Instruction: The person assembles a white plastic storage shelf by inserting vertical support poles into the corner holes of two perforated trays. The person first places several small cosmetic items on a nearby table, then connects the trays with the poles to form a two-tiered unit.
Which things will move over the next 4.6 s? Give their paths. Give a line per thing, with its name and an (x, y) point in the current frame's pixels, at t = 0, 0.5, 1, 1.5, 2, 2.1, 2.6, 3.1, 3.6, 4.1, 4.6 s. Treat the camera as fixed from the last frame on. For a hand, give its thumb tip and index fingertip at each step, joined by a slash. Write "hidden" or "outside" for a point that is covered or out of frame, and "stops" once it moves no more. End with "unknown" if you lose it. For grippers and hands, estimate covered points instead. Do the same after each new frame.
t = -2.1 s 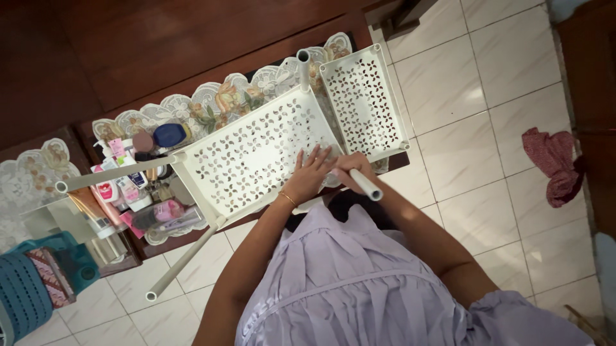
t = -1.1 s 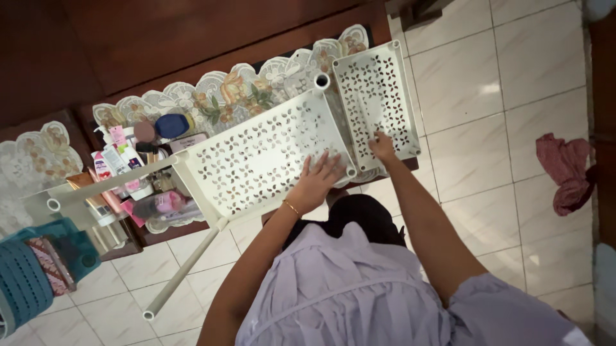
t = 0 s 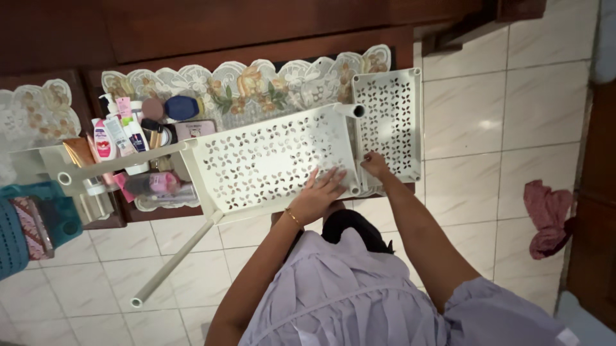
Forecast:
large white perforated shelf tray: (272, 163) (265, 169) (256, 166) (254, 170) (262, 170) (261, 170) (259, 166) stops
white plastic support pole: (348, 110) (348, 110) (315, 149) (311, 158) (319, 149) (319, 148) (293, 155) (270, 160) (302, 154) (300, 153) (296, 155)
left hand: (337, 204)/(345, 187) (322, 214)/(335, 198) (304, 142)/(296, 117) (298, 143)/(297, 121) (308, 145)/(306, 122) (308, 144)/(307, 121) (305, 141)/(304, 118) (304, 142)/(302, 120) stops
right hand: (357, 159)/(362, 150) (359, 136)/(360, 127) (329, 143)/(341, 114) (324, 121)/(320, 139) (323, 137)/(341, 142) (324, 135)/(339, 141) (326, 124)/(330, 151) (303, 160)/(336, 153) (321, 122)/(321, 141) (306, 144)/(333, 142) (319, 131)/(317, 140)

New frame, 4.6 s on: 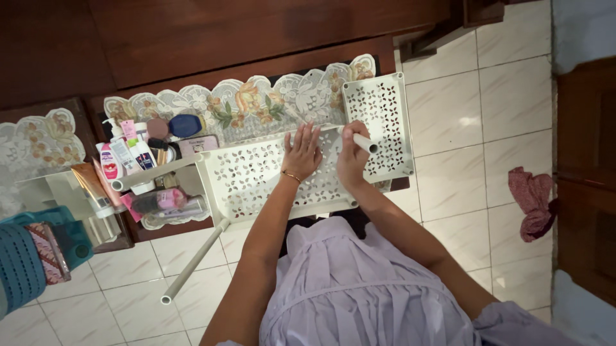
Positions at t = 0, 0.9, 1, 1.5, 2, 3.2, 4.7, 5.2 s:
right hand: (348, 130)/(345, 139) (345, 128)/(344, 135) (348, 128)/(347, 139) (340, 140)/(357, 142) (342, 127)/(342, 138) (332, 123)/(339, 139) (337, 137)/(357, 137) (343, 126)/(347, 139)

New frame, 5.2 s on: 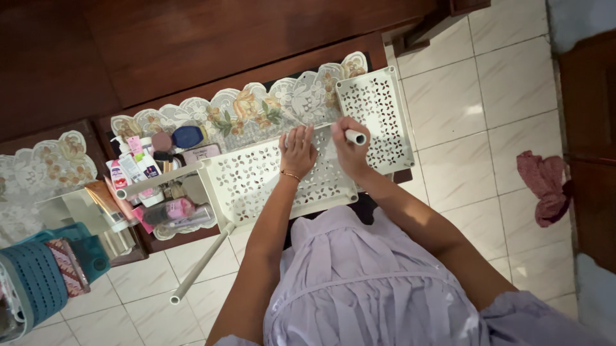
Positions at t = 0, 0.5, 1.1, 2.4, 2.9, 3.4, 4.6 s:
white plastic support pole: (348, 134) (347, 129) (348, 134) (346, 131) (385, 112) (384, 112) (367, 128)
right hand: (334, 126)/(340, 138) (332, 139)/(354, 135) (336, 131)/(339, 140) (327, 129)/(344, 134) (363, 122)/(370, 130) (380, 124)/(380, 124) (363, 143)/(363, 139)

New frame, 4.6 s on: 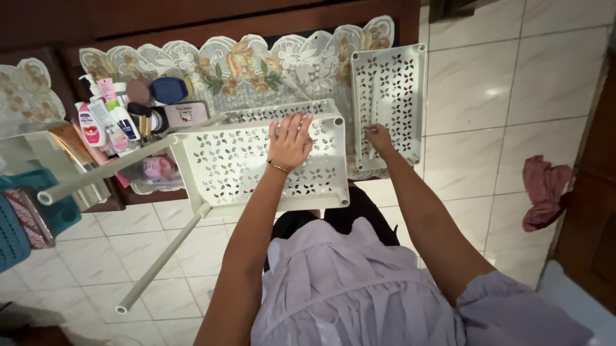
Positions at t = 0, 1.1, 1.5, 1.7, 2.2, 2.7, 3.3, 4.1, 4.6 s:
large white perforated shelf tray: (262, 165) (248, 183) (276, 139) (285, 135) (293, 130) (285, 130) (291, 125) (291, 126) (284, 128)
white plastic support pole: (163, 260) (163, 260) (197, 218) (201, 211) (227, 181) (214, 197) (225, 194) stops
left hand: (305, 136)/(307, 115) (227, 226)/(216, 222) (221, 197)/(192, 192) (230, 180)/(214, 167) (234, 169)/(230, 156) (228, 172)/(227, 152) (239, 168)/(233, 150) (240, 169)/(238, 155) (228, 172)/(223, 152)
right hand: (363, 130)/(364, 125) (294, 134)/(288, 127) (198, 238)/(169, 225) (188, 244)/(172, 228) (194, 199)/(205, 198) (170, 216)/(189, 216) (186, 219)/(211, 215) (182, 217)/(206, 214) (184, 206)/(197, 213)

